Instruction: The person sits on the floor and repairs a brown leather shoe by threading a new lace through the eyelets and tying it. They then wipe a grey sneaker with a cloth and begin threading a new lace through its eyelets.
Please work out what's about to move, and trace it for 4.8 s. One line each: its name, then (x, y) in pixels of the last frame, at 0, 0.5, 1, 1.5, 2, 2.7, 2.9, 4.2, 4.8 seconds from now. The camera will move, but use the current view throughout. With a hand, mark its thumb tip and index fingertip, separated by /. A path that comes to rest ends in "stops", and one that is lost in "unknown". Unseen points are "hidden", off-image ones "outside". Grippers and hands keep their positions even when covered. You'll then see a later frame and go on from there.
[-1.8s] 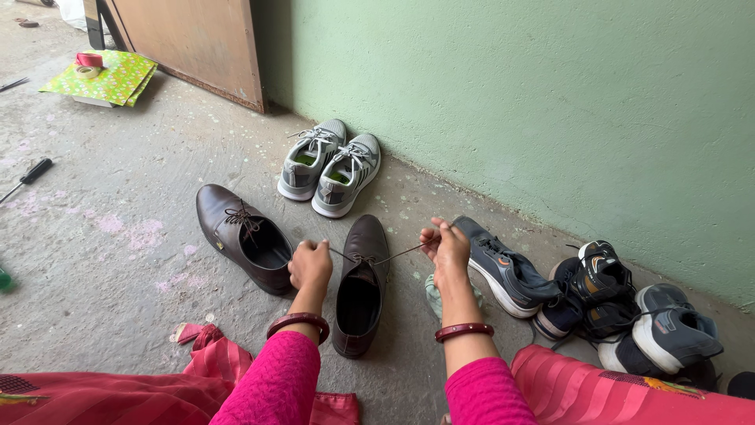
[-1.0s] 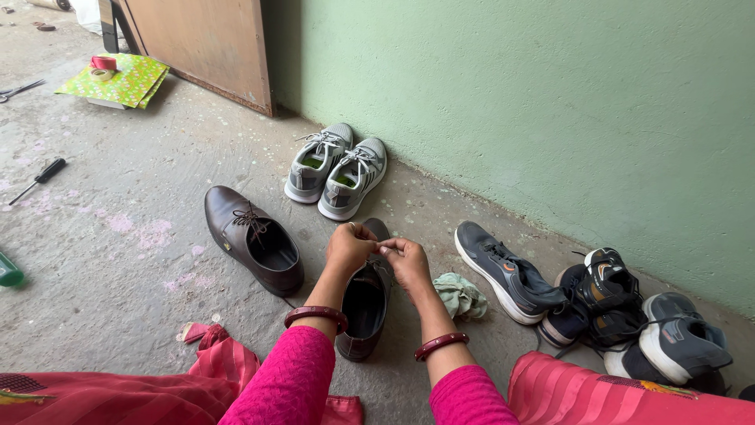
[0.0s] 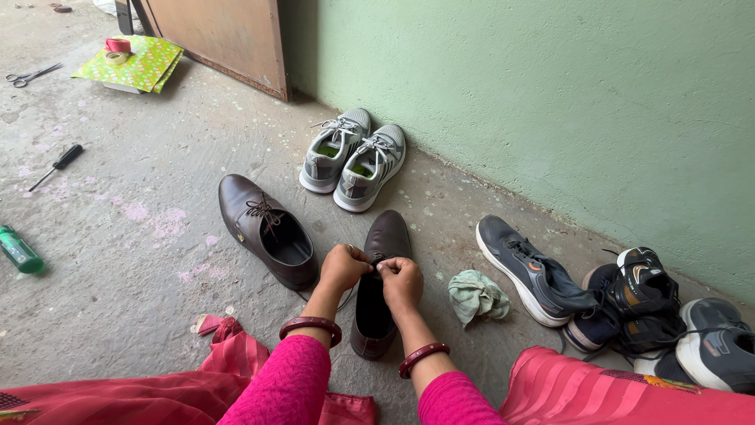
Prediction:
brown shoelace: (375, 266) (374, 262) (361, 262) (373, 267) (381, 265) (390, 260) (390, 261) stops
left hand: (369, 269)/(367, 262) (368, 259)/(366, 260) (305, 214)/(308, 212) (342, 272)/(343, 274) (366, 238)/(361, 249) (384, 258)/(384, 266) (375, 267)/(376, 272) (380, 263)/(379, 262) (380, 266)/(379, 265)
right hand: (379, 265)/(381, 268) (377, 265)/(380, 264) (399, 279)/(408, 261) (394, 279)/(400, 271) (392, 273)/(395, 270) (413, 244)/(398, 254) (401, 248)/(398, 253) (398, 272)/(399, 271) (398, 272)/(399, 269)

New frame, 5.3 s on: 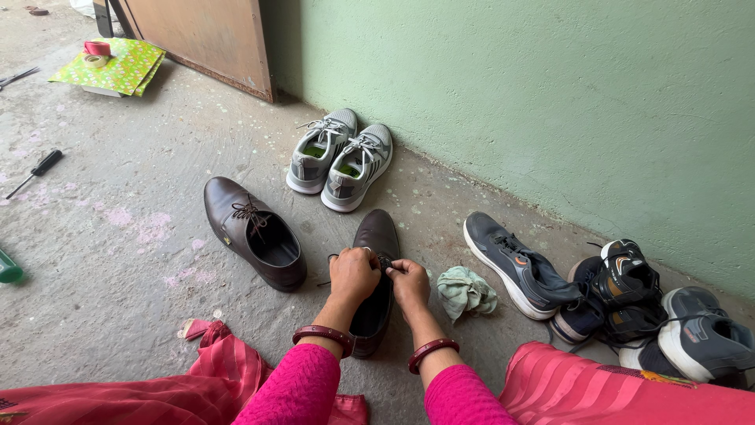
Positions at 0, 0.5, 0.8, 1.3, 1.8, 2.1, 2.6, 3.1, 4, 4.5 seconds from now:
brown shoelace: (383, 263) (384, 263) (380, 261) (385, 256) (403, 248) (375, 266) (373, 262) (378, 261) (391, 234) (386, 242)
left hand: (374, 272)/(375, 270) (374, 271)/(375, 269) (374, 267)/(374, 266) (376, 267)/(364, 245) (360, 272)/(352, 267) (350, 258)/(352, 259) (348, 261)/(350, 261) (364, 250)/(363, 259) (389, 204)/(386, 209) (388, 228)/(392, 236)
right hand: (389, 270)/(389, 268) (388, 271)/(389, 267) (386, 269)/(384, 261) (402, 251)/(400, 253) (478, 192)/(474, 190) (417, 250)/(424, 234) (387, 279)/(392, 274) (393, 259)/(391, 267) (390, 227)/(383, 236) (390, 215)/(384, 228)

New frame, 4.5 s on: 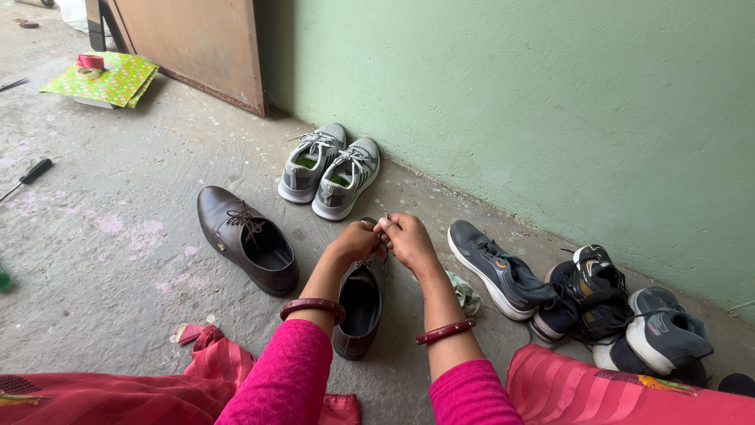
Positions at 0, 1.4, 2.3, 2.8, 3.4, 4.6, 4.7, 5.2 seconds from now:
brown shoelace: (377, 244) (370, 255) (364, 255) (360, 255) (365, 263) (362, 267) (365, 268) (371, 261)
left hand: (379, 232)/(383, 240) (374, 238)/(369, 240) (359, 236)/(354, 240) (360, 237)/(357, 242) (314, 254)/(315, 253) (334, 266)/(342, 267) (334, 265)/(340, 266) (368, 260)/(368, 260)
right hand: (382, 218)/(376, 230) (374, 248)/(367, 249) (384, 246)/(379, 244) (370, 250)/(363, 238) (430, 272)/(431, 266) (391, 276)/(391, 276) (391, 277)/(390, 278) (380, 258)/(377, 257)

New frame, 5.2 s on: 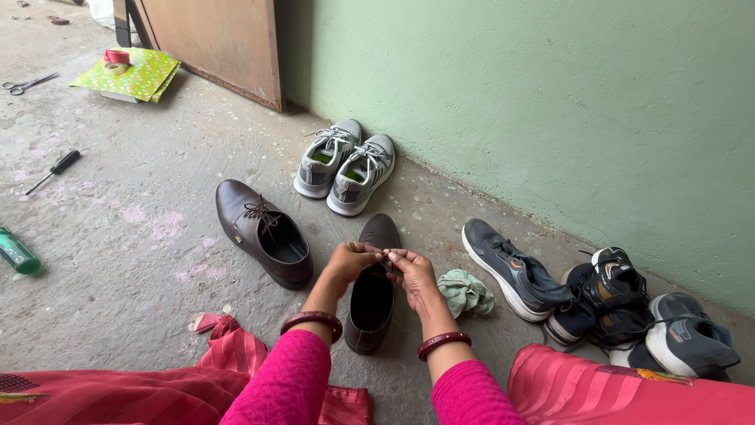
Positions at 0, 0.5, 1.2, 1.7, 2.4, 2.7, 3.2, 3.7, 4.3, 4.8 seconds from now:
left hand: (379, 256)/(379, 256) (380, 259)/(383, 256) (377, 264)/(371, 260) (373, 259)/(375, 256) (374, 259)/(372, 256) (373, 259)/(369, 258) (367, 257)/(363, 255) (372, 257)/(365, 254) (351, 251)/(345, 247) (364, 257)/(361, 251)
right hand: (391, 254)/(389, 254) (390, 254)/(386, 250) (383, 259)/(379, 257) (381, 260)/(379, 258) (385, 262)/(389, 258) (391, 264)/(391, 266) (424, 255)/(408, 268) (378, 259)/(380, 264) (391, 271)/(394, 279) (385, 272)/(387, 273)

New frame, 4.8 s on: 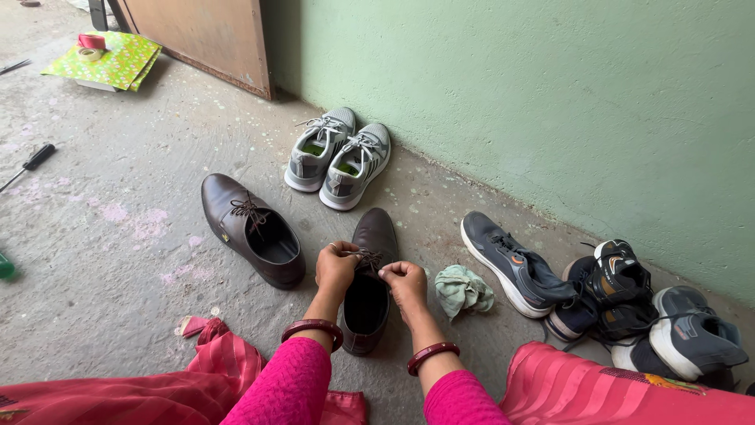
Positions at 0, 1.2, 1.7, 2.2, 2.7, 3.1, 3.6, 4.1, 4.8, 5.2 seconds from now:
brown leather shoe: (368, 282) (366, 281) (364, 276) (369, 278) (466, 259) (491, 141) (456, 134) (483, 199) stops
brown leather shoe with gold emblem: (252, 230) (244, 223) (288, 250) (296, 261) (376, 239) (436, 130) (430, 119) (438, 175) stops
brown shoelace: (369, 261) (463, 187) stops
pale green cloth: (464, 290) (464, 290) (464, 290) (464, 290) (464, 290) (464, 290) (464, 290) (464, 290) (486, 271) (480, 222)
dark grey sneaker with orange logo: (514, 266) (514, 266) (514, 266) (514, 266) (514, 266) (514, 266) (514, 266) (514, 266) (514, 266) (471, 248)
left hand: (358, 256)/(355, 249) (299, 263)/(292, 238) (343, 301)/(343, 271) (335, 297)/(333, 299) (366, 223)/(379, 203) (412, 185)/(425, 182) (404, 202)/(405, 193) (421, 210)/(423, 189) (464, 258)/(464, 245) (483, 231)/(462, 196)
right hand: (381, 271)/(383, 271) (393, 297)/(393, 269) (377, 284)/(390, 265) (356, 340)/(361, 327) (419, 232)/(419, 224) (442, 197)/(452, 186) (411, 216)/(416, 215) (436, 242)/(449, 224) (494, 270)/(508, 269) (499, 215)/(483, 219)

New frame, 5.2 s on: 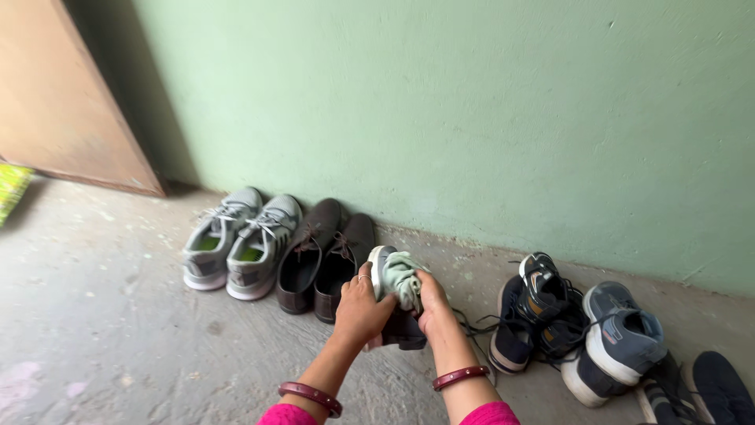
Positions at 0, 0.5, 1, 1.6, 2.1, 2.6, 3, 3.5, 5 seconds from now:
pale green cloth: (402, 279) (330, 252) (278, 289) (305, 319) (239, 335) (318, 293) (270, 354) (313, 324) (368, 339)
dark grey sneaker with orange logo: (395, 313) (298, 306) (270, 372) (273, 348) (225, 373) (276, 341) (252, 378) (262, 367) (308, 353)
left hand: (395, 298)/(368, 264) (303, 382)/(329, 305) (246, 373)/(264, 352) (265, 298)/(258, 291) (227, 287)/(217, 289) (267, 302)/(263, 299) (265, 303)/(253, 306) (238, 312)/(225, 294) (337, 386)/(344, 380)
right hand: (417, 268)/(403, 275) (345, 256)/(318, 255) (287, 275)/(266, 280) (303, 321)/(288, 316) (237, 343)/(228, 315) (321, 289)/(318, 280) (265, 363)/(266, 327) (321, 329)/(326, 303) (361, 335)/(357, 323)

